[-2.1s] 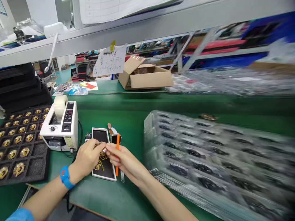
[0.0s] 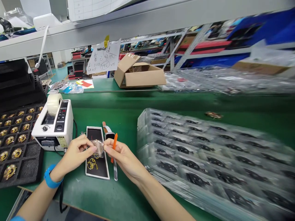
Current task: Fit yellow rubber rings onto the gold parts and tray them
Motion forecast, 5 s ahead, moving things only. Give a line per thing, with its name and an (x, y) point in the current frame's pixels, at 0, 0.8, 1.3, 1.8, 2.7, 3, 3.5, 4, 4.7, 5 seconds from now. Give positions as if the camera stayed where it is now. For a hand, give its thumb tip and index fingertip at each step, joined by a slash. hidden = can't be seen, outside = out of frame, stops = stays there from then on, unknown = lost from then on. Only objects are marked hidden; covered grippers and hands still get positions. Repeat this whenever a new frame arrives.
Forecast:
orange stick tool: (114, 147) (115, 146) (113, 159) (109, 108) (128, 146) (139, 145) (124, 156) (142, 152) (116, 165) (110, 156)
gold watch case: (98, 147) (97, 144) (102, 158) (113, 143) (135, 113) stops
gold watch case: hidden hidden hidden (33, 137) (33, 124) (92, 137) (94, 144) (94, 148) (96, 149) (99, 149)
piece of clear tape: (97, 148) (95, 143) (100, 159) hidden hidden hidden hidden hidden hidden hidden
left hand: (96, 147)/(94, 153) (95, 145)/(88, 149) (93, 166)/(96, 154) (33, 134)/(33, 134) (32, 122)/(32, 121) (98, 138)/(95, 132) (100, 143)/(97, 137) (102, 150)/(99, 146) (102, 149)/(99, 146) (102, 156)/(105, 142)
right hand: (103, 145)/(104, 151) (103, 143)/(105, 149) (108, 155)/(103, 160) (99, 111)/(100, 112) (128, 132)/(112, 144) (131, 137)/(117, 140) (110, 149)/(105, 151) (131, 141)/(119, 143) (105, 152)/(101, 153) (105, 149)/(101, 150)

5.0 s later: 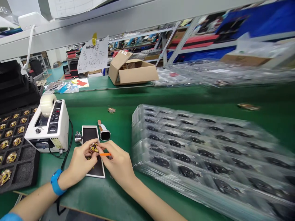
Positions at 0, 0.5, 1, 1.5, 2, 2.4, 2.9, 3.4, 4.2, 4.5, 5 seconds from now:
orange stick tool: (104, 155) (111, 151) (122, 146) (123, 144) (120, 143) (112, 147) (197, 136) (150, 139) (109, 140) (109, 142) (105, 142)
gold watch case: (94, 148) (93, 147) (94, 146) (94, 148) (93, 145) (82, 136) (85, 139) (83, 138) (91, 142) stops
left hand: (97, 155)/(99, 141) (94, 152)/(98, 138) (97, 152)/(97, 138) (97, 153)/(99, 140) (95, 150)/(96, 138) (83, 135)/(84, 130) (90, 141)/(87, 132) (85, 139)/(84, 130) (94, 147)/(94, 135) (96, 147)/(95, 135) (95, 144)/(94, 137)
right hand: (100, 148)/(96, 149) (98, 152)/(100, 157) (109, 137)/(107, 148) (121, 133)/(112, 144) (121, 135)/(116, 144) (106, 139)/(109, 152) (163, 130)/(156, 144) unknown

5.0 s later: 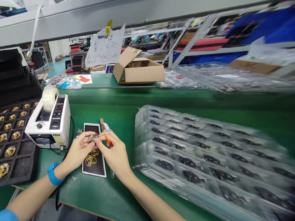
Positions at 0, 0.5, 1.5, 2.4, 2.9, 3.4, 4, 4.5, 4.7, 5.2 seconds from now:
orange stick tool: (108, 141) (106, 140) (112, 152) (112, 153) (110, 151) (111, 151) (112, 153) (113, 155) stops
gold watch case: (93, 139) (91, 139) (92, 143) (93, 144) (91, 144) (91, 145) (93, 145) stops
left hand: (98, 143)/(97, 135) (95, 139)/(94, 136) (99, 146)/(96, 138) (95, 146)/(97, 139) (95, 145)/(97, 138) (95, 146)/(97, 139) (93, 146)/(97, 139) (94, 147)/(99, 141) stops
right hand: (96, 139)/(96, 144) (94, 138)/(95, 141) (98, 143)/(95, 142) (98, 145)/(95, 143) (97, 144)/(93, 143) (98, 142)/(95, 144) (98, 144)/(96, 144) stops

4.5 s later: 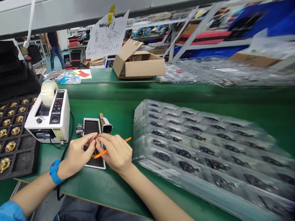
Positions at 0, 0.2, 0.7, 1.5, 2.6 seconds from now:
orange stick tool: (113, 148) (113, 148) (113, 148) (113, 148) (108, 140)
left hand: (94, 141)/(99, 135) (93, 141)/(99, 135) (94, 141)/(99, 135) (93, 142)/(98, 135) (95, 138)/(94, 138)

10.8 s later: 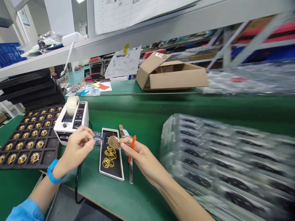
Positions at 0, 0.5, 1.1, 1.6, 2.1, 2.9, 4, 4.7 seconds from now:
orange stick tool: (132, 149) (130, 147) (131, 147) (132, 147) (126, 157) (143, 115) (148, 143) (135, 157)
gold watch case: (114, 142) (114, 140) (115, 141) (114, 140) (111, 155) (125, 115) (135, 114) (135, 114)
dark round watch insert: (113, 142) (114, 142) (115, 143) (114, 141) (111, 156) hidden hidden hidden
piece of clear tape: (97, 139) (113, 142) (114, 143) (112, 140) (111, 155) hidden hidden hidden
left hand: (93, 138)/(91, 145) (114, 142)/(111, 150) (113, 142)/(110, 148) (111, 141)/(105, 146) (123, 166)/(124, 151) (88, 150)/(93, 148) (111, 134)/(107, 133) (114, 143)/(111, 141)
right hand: (119, 142)/(118, 146) (121, 142)/(122, 147) (121, 142)/(122, 147) (119, 141)/(120, 146) (118, 153)/(118, 155) (127, 114)/(129, 116) (149, 130)/(130, 139) (128, 146)/(119, 145)

